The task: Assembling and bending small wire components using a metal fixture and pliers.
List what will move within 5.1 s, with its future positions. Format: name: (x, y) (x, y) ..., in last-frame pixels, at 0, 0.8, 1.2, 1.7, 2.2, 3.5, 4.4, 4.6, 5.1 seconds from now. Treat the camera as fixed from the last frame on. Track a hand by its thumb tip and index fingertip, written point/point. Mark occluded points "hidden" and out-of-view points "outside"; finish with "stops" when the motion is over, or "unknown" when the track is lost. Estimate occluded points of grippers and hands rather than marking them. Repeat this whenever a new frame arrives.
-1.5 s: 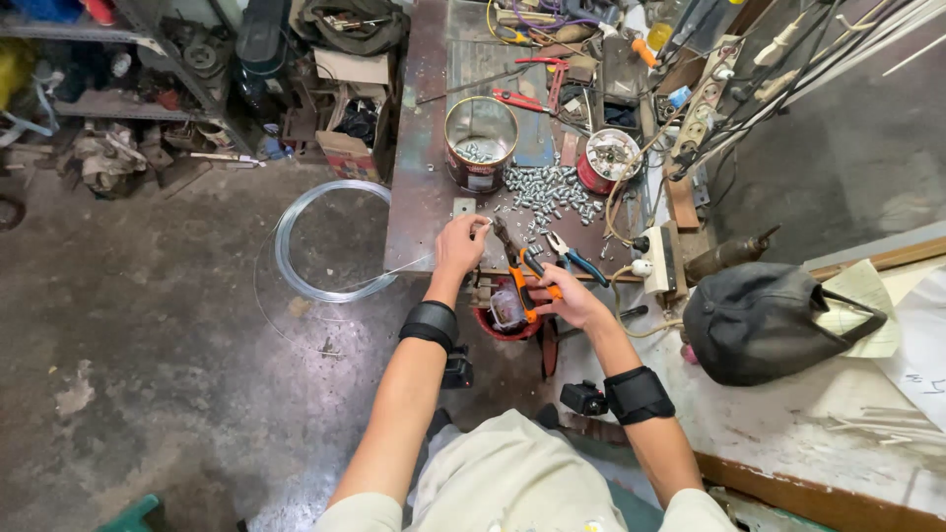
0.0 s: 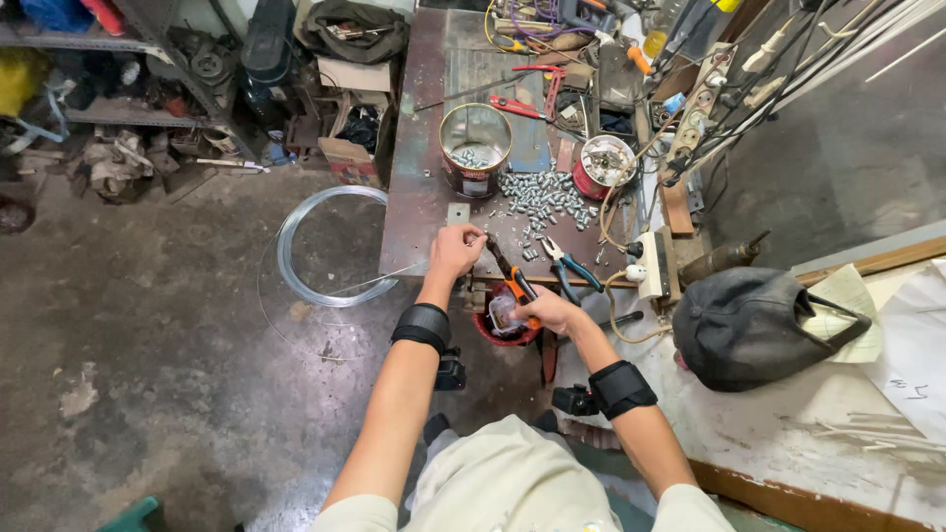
orange-handled cutting pliers: (508, 272) (498, 272) (475, 267) (475, 268) (460, 306) stops
thin steel wire strand: (409, 267) (404, 289) (411, 290) (411, 297) (421, 314) (431, 285) stops
metal winding crank rod: hidden hidden hidden hidden (481, 295) (471, 277) stops
left hand: (486, 238)/(480, 234) (478, 237)/(477, 232) (481, 236)/(484, 229) (483, 237)/(485, 229) (434, 240)/(441, 226) (442, 282)/(446, 278) stops
right hand: (511, 316)/(514, 306) (528, 304)/(535, 267) (509, 298)/(524, 273) (495, 298)/(517, 265) (478, 307)/(483, 273) (470, 279)/(467, 269) stops

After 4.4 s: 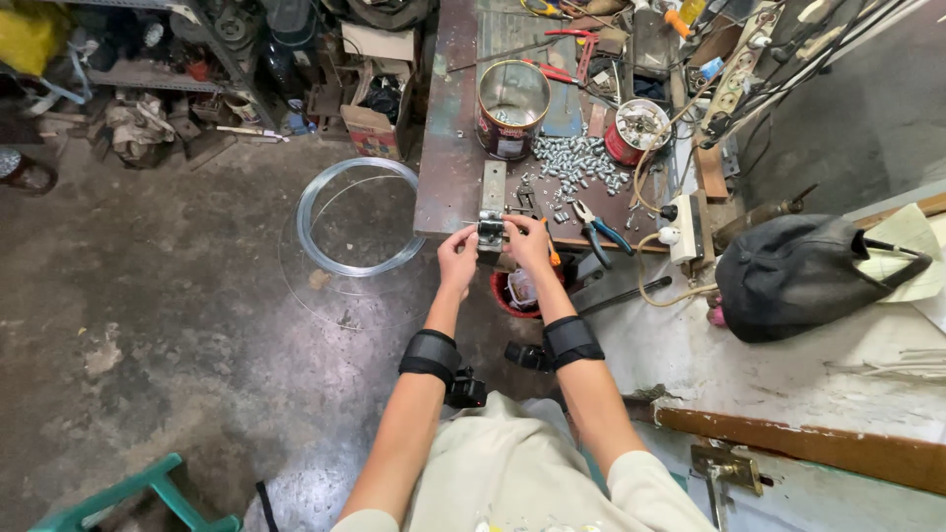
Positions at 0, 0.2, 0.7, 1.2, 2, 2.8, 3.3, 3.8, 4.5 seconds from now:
metal winding crank rod: (506, 225) (505, 222) (505, 226) (509, 225) (511, 236) (510, 248) (516, 237) (516, 215) (512, 227)
left hand: (476, 234)/(479, 226) (475, 235)/(477, 225) (477, 235)/(479, 226) (474, 235)/(475, 225) (475, 234)/(474, 230) (471, 255)/(472, 254) stops
right hand: (507, 223)/(502, 217) (505, 221)/(502, 214) (507, 223)/(505, 215) (517, 225)/(512, 193) (514, 262)/(513, 233) (511, 277)/(513, 256) (525, 246)/(523, 236) (523, 213)/(520, 203) (512, 223)/(513, 222)

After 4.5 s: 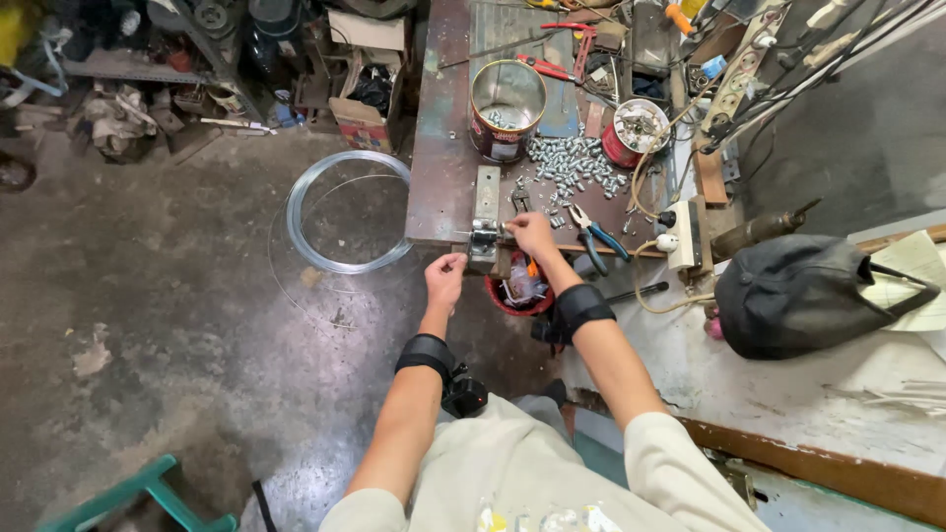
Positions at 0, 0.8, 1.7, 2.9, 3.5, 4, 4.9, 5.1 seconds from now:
metal winding crank rod: (507, 229) (509, 222) (508, 215) (505, 251) (505, 223) (501, 266) (506, 275) (513, 256)
left hand: (465, 256)/(466, 256) (465, 253)/(466, 254) (464, 246)/(465, 246) (461, 244)/(458, 247) (459, 241)/(457, 244) (460, 241)/(458, 244) (461, 274)/(459, 277) (459, 273)/(458, 276)
right hand: (507, 226)/(508, 224) (515, 203)/(519, 203) (517, 200)/(519, 194) (507, 253)/(513, 254) (512, 201)/(516, 198) (503, 275)/(506, 271) (509, 281)/(517, 277) (519, 262)/(523, 259)

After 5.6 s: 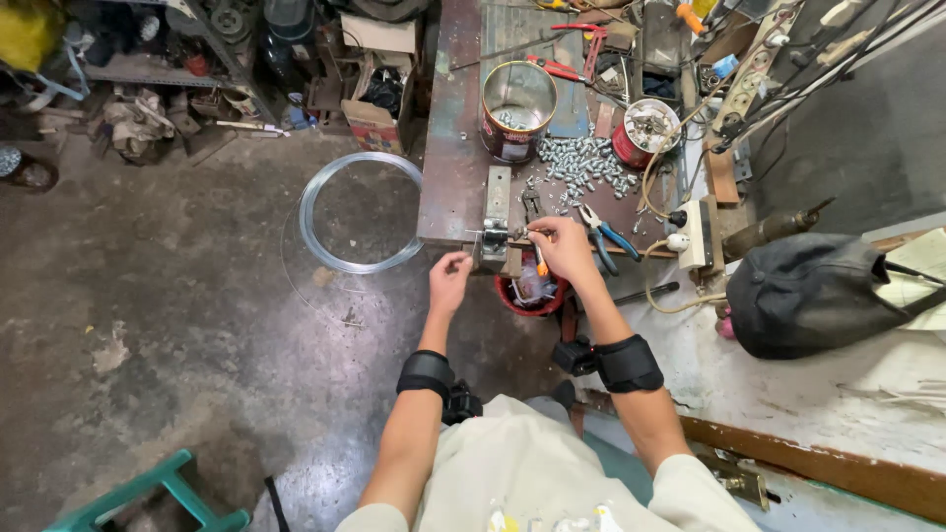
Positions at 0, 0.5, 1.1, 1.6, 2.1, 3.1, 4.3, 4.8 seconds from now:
thin steel wire strand: (470, 254) (446, 285) (445, 283) (465, 243) (467, 244) (465, 267) stops
metal winding crank rod: (523, 232) (520, 229) (514, 219) (514, 217) (513, 230) (510, 267) (517, 227) (519, 252)
left hand: (470, 259)/(469, 257) (473, 239)/(476, 233) (470, 240)/(473, 234) (471, 240)/(475, 235) (472, 240)/(476, 235) (465, 268)/(467, 267) stops
right hand: (530, 235)/(531, 225) (529, 227)/(531, 220) (526, 205)/(526, 199) (520, 197)/(522, 193) (514, 225)/(517, 223) (514, 278)/(517, 276) (528, 221)/(530, 221) (527, 273)/(526, 272)

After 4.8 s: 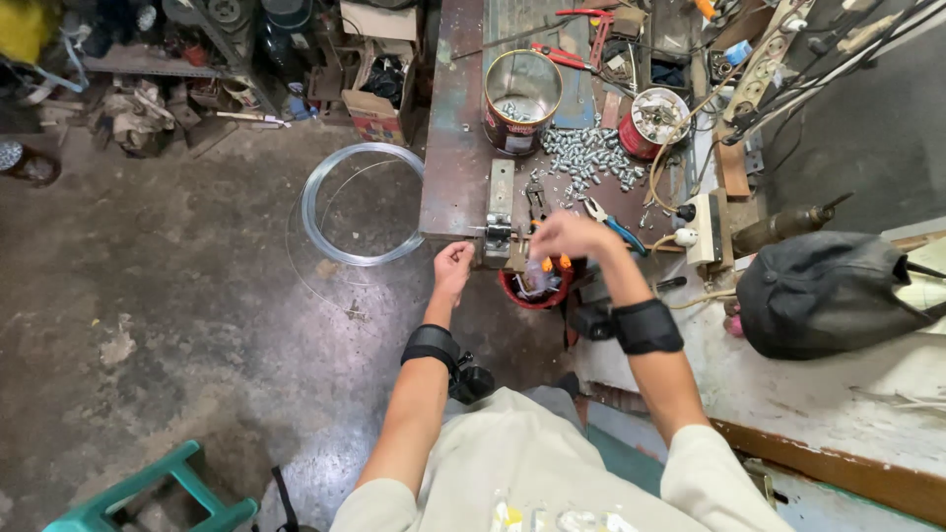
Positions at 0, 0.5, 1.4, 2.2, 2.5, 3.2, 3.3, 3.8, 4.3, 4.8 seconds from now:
thin steel wire strand: (471, 248) (469, 248) (466, 264) (469, 263) (469, 263) (469, 263) (468, 266) (470, 282) (467, 277) (470, 286)
metal winding crank rod: (528, 236) (518, 257) (515, 251) (524, 210) (519, 221) (518, 215) (514, 225) (517, 237) stops
right hand: (535, 258)/(534, 257) (528, 275)/(530, 269) (516, 251)/(521, 249) (531, 187)/(534, 187) (521, 210)/(528, 213) (522, 198)/(526, 195) (516, 216)/(519, 214) (520, 233)/(525, 233) stops

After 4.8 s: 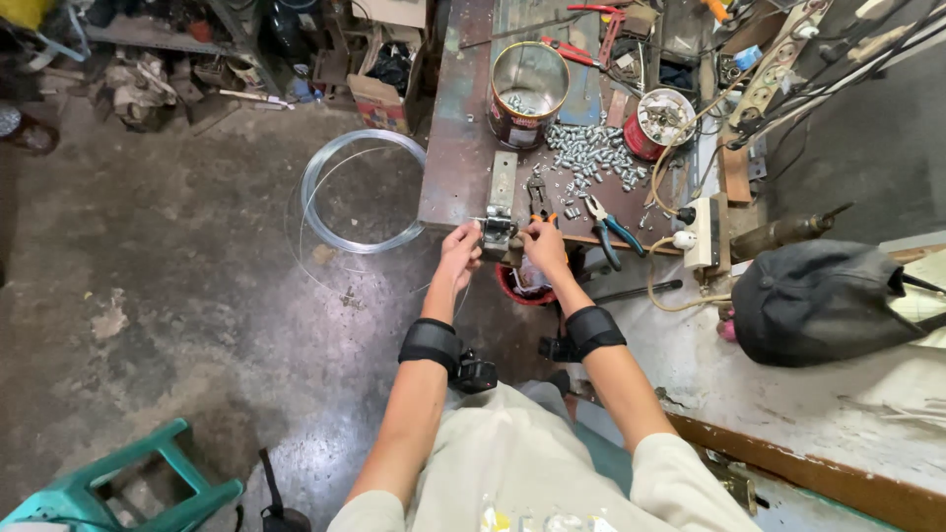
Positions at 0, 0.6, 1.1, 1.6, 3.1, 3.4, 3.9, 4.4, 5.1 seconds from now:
thin steel wire strand: (469, 278) (470, 261) (473, 255) (471, 257) (470, 258) (470, 253) (469, 259) stops
metal winding crank rod: (517, 236) (518, 252) (527, 248) (532, 221) (521, 228) (524, 221) (528, 224) (529, 234) (528, 224)
right hand: (521, 233)/(527, 232) (525, 265)/(528, 265) (537, 262)/(536, 259) (544, 217)/(541, 217) (522, 235)/(525, 219) (535, 219)/(532, 204) (579, 202)/(550, 194) (553, 199)/(543, 206) (571, 190)/(562, 195)

